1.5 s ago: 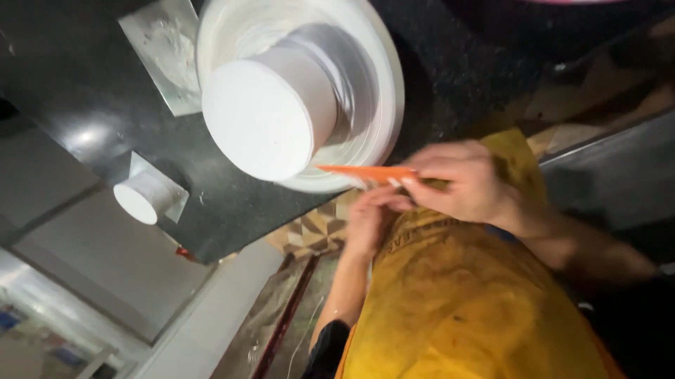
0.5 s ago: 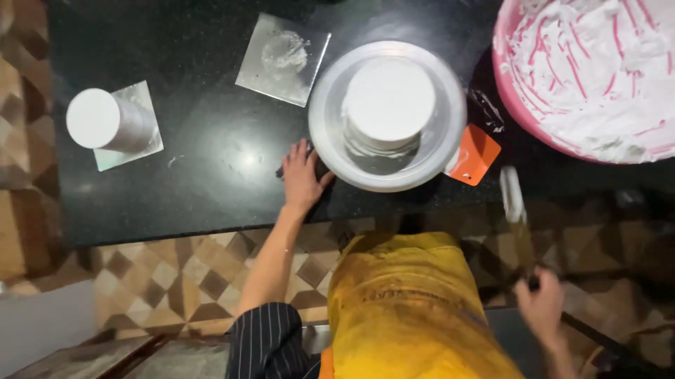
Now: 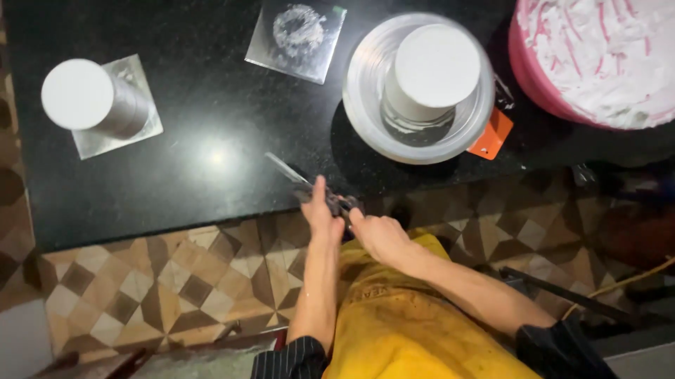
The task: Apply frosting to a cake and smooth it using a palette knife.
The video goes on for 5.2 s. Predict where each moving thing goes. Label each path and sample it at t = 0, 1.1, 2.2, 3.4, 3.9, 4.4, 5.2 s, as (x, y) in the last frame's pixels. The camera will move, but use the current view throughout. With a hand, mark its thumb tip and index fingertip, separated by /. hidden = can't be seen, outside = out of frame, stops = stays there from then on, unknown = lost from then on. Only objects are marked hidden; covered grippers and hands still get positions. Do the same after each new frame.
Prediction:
metal palette knife: (311, 186) (516, 99) (487, 74) (559, 175) (481, 124) (475, 119) (453, 118)
round metal cake turntable: (419, 89) (444, 73) (439, 54) (419, 87) (459, 50) (450, 55) (431, 63)
dark wiping cloth: (329, 202) (326, 152) stops
left hand: (320, 180)/(317, 182) (473, 185)/(480, 183) (518, 141)/(535, 96) (347, 102)/(349, 116) (484, 187)/(491, 150) (477, 181)/(481, 151) (457, 182)/(465, 148)
right hand: (356, 229)/(363, 221) (531, 118)/(526, 96) (501, 92)/(504, 71) (549, 199)/(563, 173) (504, 160)/(497, 125) (494, 159)/(491, 119) (474, 157)/(471, 115)

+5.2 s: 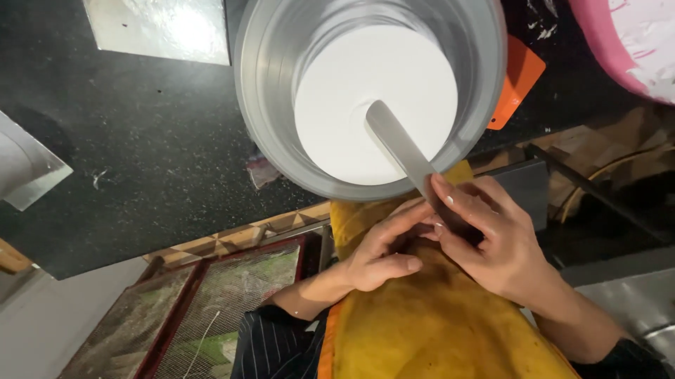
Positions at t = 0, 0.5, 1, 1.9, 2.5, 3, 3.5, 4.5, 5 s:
metal palette knife: (415, 165) (374, 194) (670, 91) (301, 237) (482, 194) (580, 115) (471, 104) (388, 151) (342, 268)
round metal cake turntable: (369, 74) (370, 82) (369, 90) (370, 90) (370, 90) (370, 92) (370, 83) stops
dark wiping cloth: (262, 171) (262, 171) (262, 171) (327, 223) (269, 163) stops
left hand: (414, 265)/(433, 204) (376, 265)/(394, 226) (315, 193)/(322, 176) (310, 233)/(305, 216) (243, 132)/(219, 117) (258, 137)/(274, 123) (292, 164)/(307, 164) (296, 165)/(309, 170) (300, 171)/(313, 174)
right hand: (441, 231)/(437, 178) (426, 256)/(414, 210) (598, 148)/(658, 124) (363, 242)/(366, 227) (522, 243)/(500, 219) (565, 197)/(571, 157) (510, 185)/(506, 138) (449, 214)/(427, 177) (429, 292)/(389, 263)

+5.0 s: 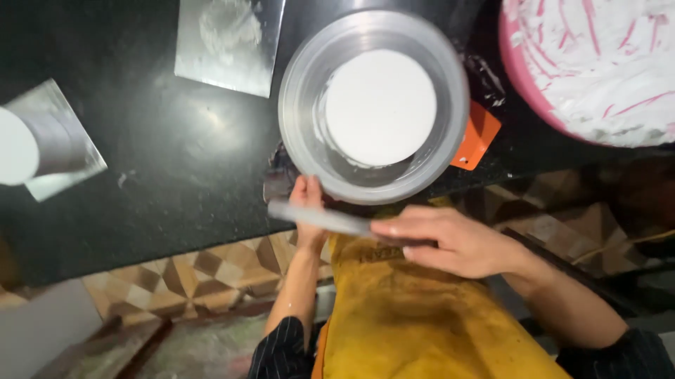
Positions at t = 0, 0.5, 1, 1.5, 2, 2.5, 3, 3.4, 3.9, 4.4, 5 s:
metal palette knife: (343, 222) (499, 192) (466, 214) (455, 210) (449, 209) (547, 192) (391, 243) (318, 240) (493, 199) (453, 162) (443, 160)
round metal cake turntable: (373, 107) (372, 104) (404, 122) (399, 119) (394, 116) (370, 106) (371, 103) (371, 103) (379, 108) (379, 112) (381, 113)
dark wiping cloth: (278, 177) (278, 177) (278, 177) (278, 177) (278, 177) (278, 177) (294, 174) (321, 235) (309, 212) (295, 187) (295, 187)
left hand: (309, 176)/(319, 181) (276, 100)/(289, 99) (454, 251)/(469, 229) (446, 250)/(461, 225) (438, 249)/(449, 225) (328, 197)/(334, 186) (295, 168)/(278, 158) (304, 221)/(295, 218) (289, 148)/(271, 131) (299, 133)/(284, 111) (228, 62)/(174, 37)
right hand: (414, 248)/(382, 217) (505, 214)/(500, 179) (477, 229)/(462, 193) (463, 222)/(448, 188) (463, 226)/(448, 193) (550, 217)/(544, 219) (428, 255)/(425, 249) (367, 252)/(368, 242) (519, 228)/(521, 219) (463, 175)/(480, 173) (443, 166)/(454, 168)

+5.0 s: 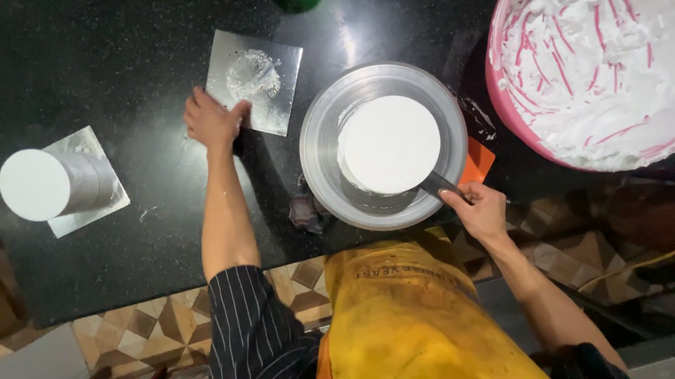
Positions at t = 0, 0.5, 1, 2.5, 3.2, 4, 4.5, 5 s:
metal palette knife: (443, 187) (442, 189) (426, 198) (359, 212) (344, 225) (362, 223) (432, 180) (464, 177)
white frosted cake: (390, 144) (398, 146) (374, 147) (241, 211) (98, 287) (65, 245) stops
square silver cake board: (253, 82) (282, 112) (267, 162) (269, 198) (121, 284) (88, 239) stops
left hand: (246, 108)/(200, 89) (264, 128)/(248, 123) (244, 197)/(251, 192) (239, 226)/(248, 210) (151, 286)/(148, 279) (144, 281)/(138, 281) (183, 198)/(180, 189) (399, 241)/(405, 241)
right hand: (444, 193)/(454, 195) (445, 193)/(452, 198) (436, 191)/(444, 198) (355, 214)/(363, 216) (376, 229)/(390, 231) (396, 232)/(406, 234) (462, 212)/(454, 186) (488, 209)/(486, 188)

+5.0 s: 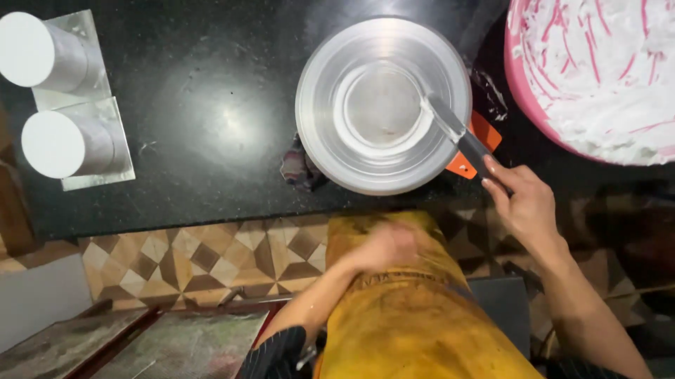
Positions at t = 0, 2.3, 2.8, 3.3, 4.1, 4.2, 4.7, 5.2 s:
metal palette knife: (466, 142) hidden (456, 242) (363, 215) (340, 170) (385, 188) (547, 190) (596, 184)
round metal cake turntable: (383, 106) hidden (353, 92) stops
dark wiping cloth: (299, 167) hidden (434, 210) (223, 147) (254, 139) stops
right hand: (486, 179)/(488, 156) outside (498, 267)/(492, 254) (391, 236)/(389, 230) (357, 195)/(358, 185) (394, 206)/(395, 196) (571, 203)/(574, 198) (617, 209)/(617, 206)

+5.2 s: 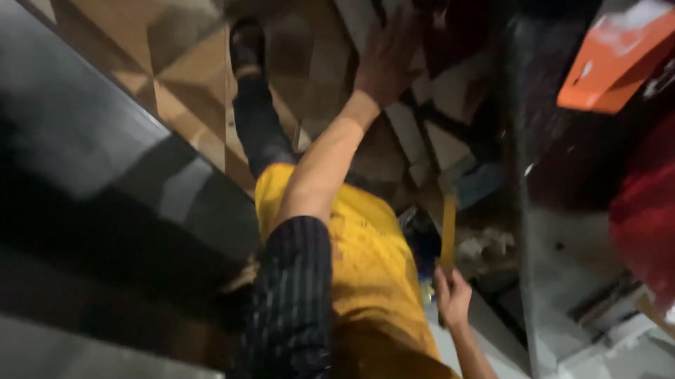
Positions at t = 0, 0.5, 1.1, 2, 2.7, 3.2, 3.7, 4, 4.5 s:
metal palette knife: (448, 242) (431, 254) (427, 250) hidden outside outside outside outside outside
round red sponge cake: hidden hidden hidden (234, 135) hidden hidden outside outside hidden
left hand: (415, 75)/(415, 32) (387, 81)/(390, 31) (401, 74)/(382, 52) (139, 177)/(134, 144) unknown
right hand: (439, 273)/(437, 269) (424, 280)/(420, 278) (418, 280)/(414, 274) (456, 297)/(456, 282) outside outside outside outside outside

